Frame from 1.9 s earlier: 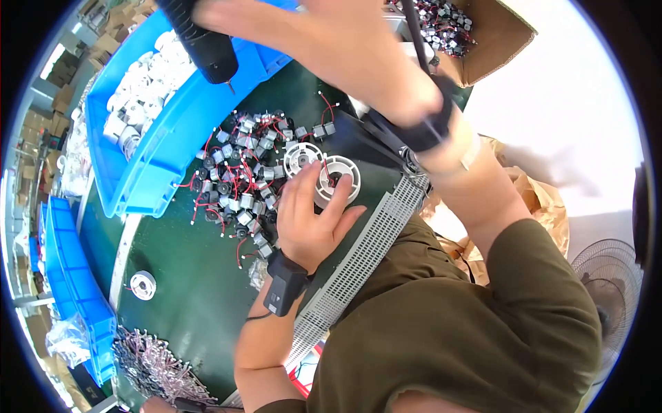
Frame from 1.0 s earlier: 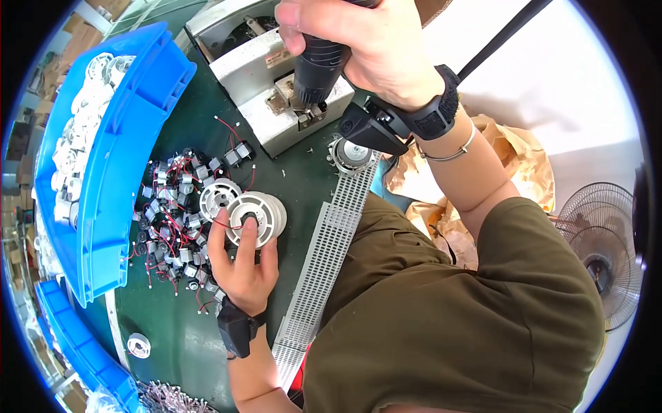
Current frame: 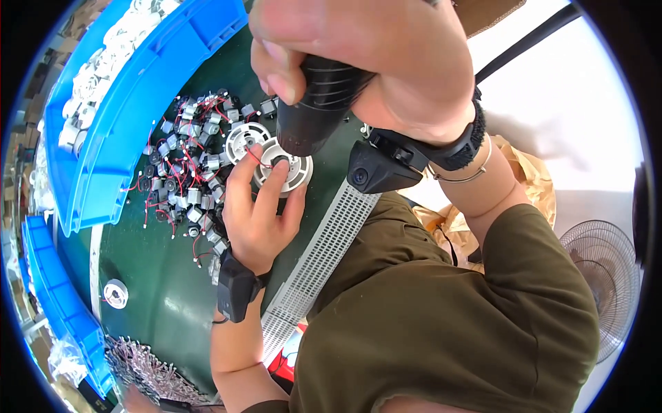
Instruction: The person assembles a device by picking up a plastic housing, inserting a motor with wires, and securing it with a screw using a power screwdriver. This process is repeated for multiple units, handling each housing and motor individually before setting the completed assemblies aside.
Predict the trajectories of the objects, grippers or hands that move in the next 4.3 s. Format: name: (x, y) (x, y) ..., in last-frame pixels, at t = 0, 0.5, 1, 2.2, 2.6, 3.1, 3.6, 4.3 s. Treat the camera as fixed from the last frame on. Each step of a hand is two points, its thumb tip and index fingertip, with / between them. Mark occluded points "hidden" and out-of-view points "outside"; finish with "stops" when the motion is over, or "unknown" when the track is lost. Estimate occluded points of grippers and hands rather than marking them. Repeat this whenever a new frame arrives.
black power screwdriver: (329, 88) (306, 96) (313, 39) (123, 29) stops
round white plastic housing: (283, 165) (286, 164) (289, 166) (122, 297) stops
round white plastic housing: (247, 142) (247, 142) (247, 142) (247, 142) (245, 156) (223, 202) (284, 165) (277, 170)
small motor with red wires: (280, 162) (284, 161) (288, 162) (122, 297) stops
small motor with red wires: hidden hidden hidden hidden hidden (227, 110) (258, 113) (232, 109)
left hand: (292, 186)/(280, 163) (298, 185)/(285, 162) (302, 187)/(289, 162) (221, 191)/(187, 148) (244, 182)/(234, 134) (254, 212)/(210, 170) (298, 181)/(265, 140) (219, 122)/(207, 99)
right hand: (257, 33)/outside (220, 72)/outside (231, 109)/(217, 73) (234, 123)/(237, 115) (258, 105)/(262, 100) (234, 94)/(231, 89) (247, 84)/(246, 77) (225, 56)/(217, 48)

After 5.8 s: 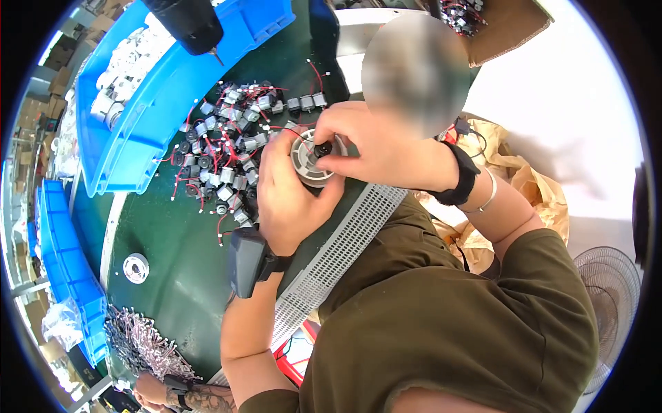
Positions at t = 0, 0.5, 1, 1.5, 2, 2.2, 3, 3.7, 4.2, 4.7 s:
black power screwdriver: (186, 21) (186, 21) outside outside (470, 30) (452, 32) (468, 66) (369, 100) (368, 98) (382, 90)
round white plastic housing: (316, 157) (331, 153) (341, 141) (349, 146) (308, 168) (307, 168) (314, 165) stops
small motor with red wires: (323, 150) hidden hidden hidden (303, 170) (302, 169) (311, 164) (318, 160) stops
left hand: (347, 174)/(309, 134) (357, 172)/(331, 138) (365, 169)/(343, 142) (353, 169)/(335, 142) (314, 192)/(308, 169) (313, 192)/(307, 167) (320, 187)/(313, 164) (330, 181)/(317, 159) stops
right hand: (329, 164)/(328, 141) (372, 81)/(356, 62) unknown

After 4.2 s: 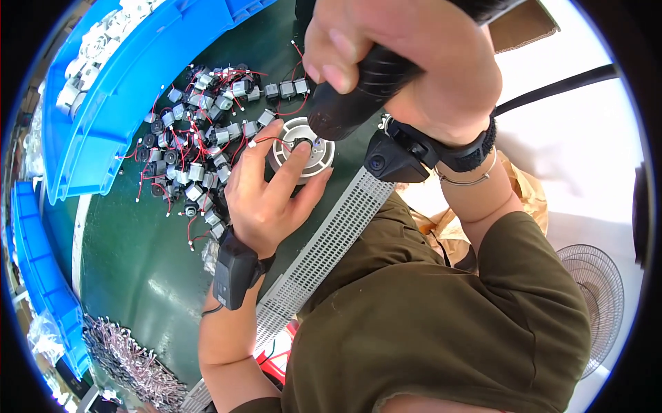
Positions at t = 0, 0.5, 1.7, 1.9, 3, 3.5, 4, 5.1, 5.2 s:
black power screwdriver: (381, 74) (398, 68) (383, 82) (385, 80) (379, 35) outside (365, 1) outside outside
round white plastic housing: (304, 148) (304, 148) (303, 151) (304, 151) (301, 144) (300, 164) (110, 281) (128, 395) (128, 395)
left hand: (316, 170)/(303, 145) (318, 170)/(302, 142) (306, 163)/(301, 148) (312, 164)/(300, 144) (315, 168)/(302, 145) (329, 166)/(307, 145) (121, 273)/(108, 285) outside/(524, 408) outside/(526, 404)
right hand: (310, 23)/outside (350, 10)/outside (293, 15)/outside (305, 14)/outside (292, 57)/outside (350, 55)/(338, 1) outside (321, 3)/outside outside

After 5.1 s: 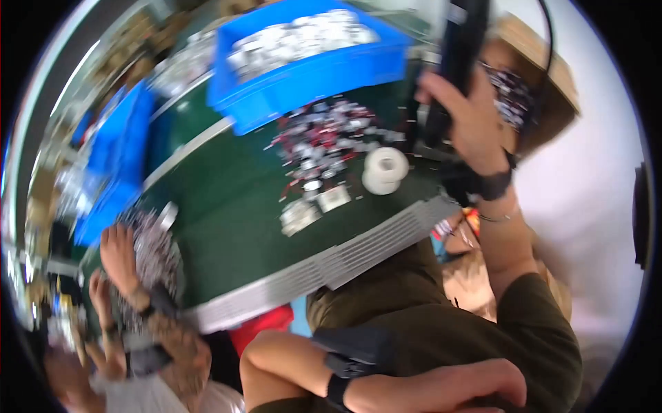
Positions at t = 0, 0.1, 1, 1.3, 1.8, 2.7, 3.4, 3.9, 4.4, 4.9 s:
black power screwdriver: (455, 62) (462, 70) (383, 31) (383, 31) (383, 31) (383, 31) (383, 31) (383, 31) (460, 82) (500, 136)
round white plastic housing: hidden hidden hidden (298, 54) (288, 48) (402, 162) (405, 169) (409, 169) (406, 171) (397, 175)
small motor with red wires: hidden hidden hidden (367, 116) (398, 114) (433, 124) (415, 161) (408, 168) (405, 170) (395, 173)
left hand: outside/(519, 405) outside/(524, 388) (244, 45)/(244, 45) (298, 63)/(297, 51) (294, 54)/(288, 40) (404, 181)/(400, 146) (405, 191)/(402, 148) (404, 189)/(408, 160) (398, 188)/(408, 169) (388, 191)/(399, 171)
right hand: (445, 90)/(443, 69) (441, 78)/(445, 59) (375, 152)/(371, 144) (383, 126)/(378, 116) (404, 121)/(398, 109) (430, 129)/(428, 114) (414, 171)/(419, 157) (420, 94)/(426, 71) (472, 21)/(468, 13) (505, 99)/(512, 81)

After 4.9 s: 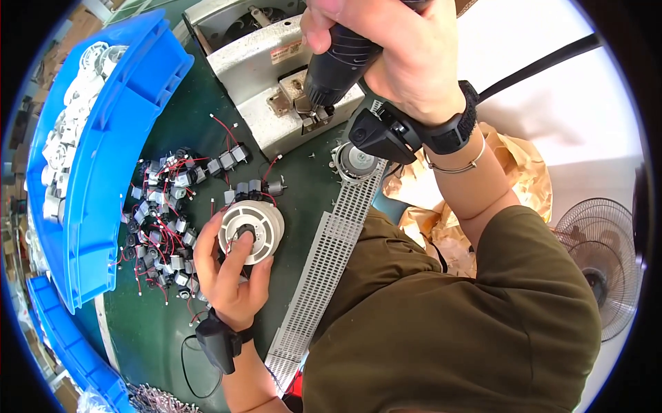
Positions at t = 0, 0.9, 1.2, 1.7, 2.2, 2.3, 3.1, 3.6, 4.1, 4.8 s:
black power screwdriver: (346, 52) (322, 106) (303, 119) (325, 117) (319, 108) (297, 113) (305, 59) (34, 130) stops
round white plastic housing: (249, 231) (252, 223) (257, 219) (262, 216) (268, 213) (268, 216) (268, 212) (122, 332) (115, 369) (115, 369)
small motor with red wires: (246, 231) (252, 218) (257, 213) (261, 210) (268, 209) (266, 212) (268, 207) (121, 330) (127, 345) hidden
left hand: (259, 253)/(247, 233) (268, 242)/(250, 226) (273, 241)/(254, 226) (276, 242)/(256, 225) (281, 244)/(259, 223) (281, 244)/(258, 225) (284, 239)/(261, 224) (126, 320)/(109, 322) (47, 236)/(39, 232) (54, 194)/(46, 182)
right hand: outside (107, 161)/(108, 47) (136, 201)/(101, 70) (163, 206)/(126, 152) (171, 200)/(150, 181) (160, 222)/(139, 197) (167, 215)/(147, 178) (134, 164)/(119, 141) (187, 179)/(178, 176) (204, 228)/(190, 222)

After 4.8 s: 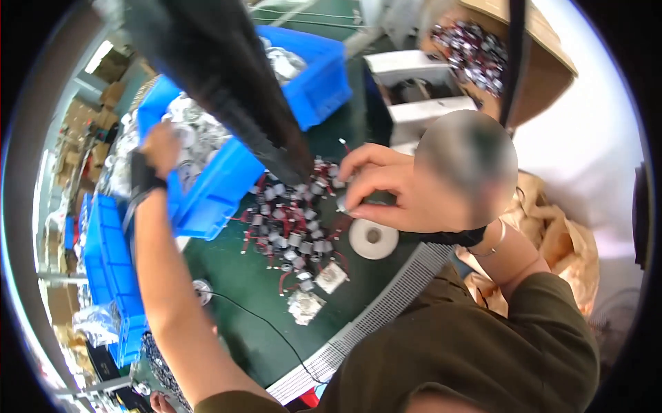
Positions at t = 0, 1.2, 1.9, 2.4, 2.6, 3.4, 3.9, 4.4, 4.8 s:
round white plastic housing: (182, 139) (379, 233) stops
small motor with red wires: hidden hidden hidden (378, 171) (370, 173) (326, 183) (381, 216) (384, 219) (381, 229)
left hand: (183, 134)/(176, 120) (312, 237)/(301, 209) (316, 210)/(314, 199) (374, 170)/(362, 163) (381, 176)/(366, 170) (336, 191)/(329, 183) (387, 247)/(364, 199) (387, 245)/(366, 204) (384, 246)/(366, 209)
right hand: (362, 215)/(357, 207) (514, 175)/(514, 174) (474, 351)/(475, 326) (400, 412)/(383, 404) (405, 341)/(386, 315) (400, 256)/(393, 231) (392, 230)/(382, 209) (400, 223)/(388, 211) (400, 228)/(384, 229)

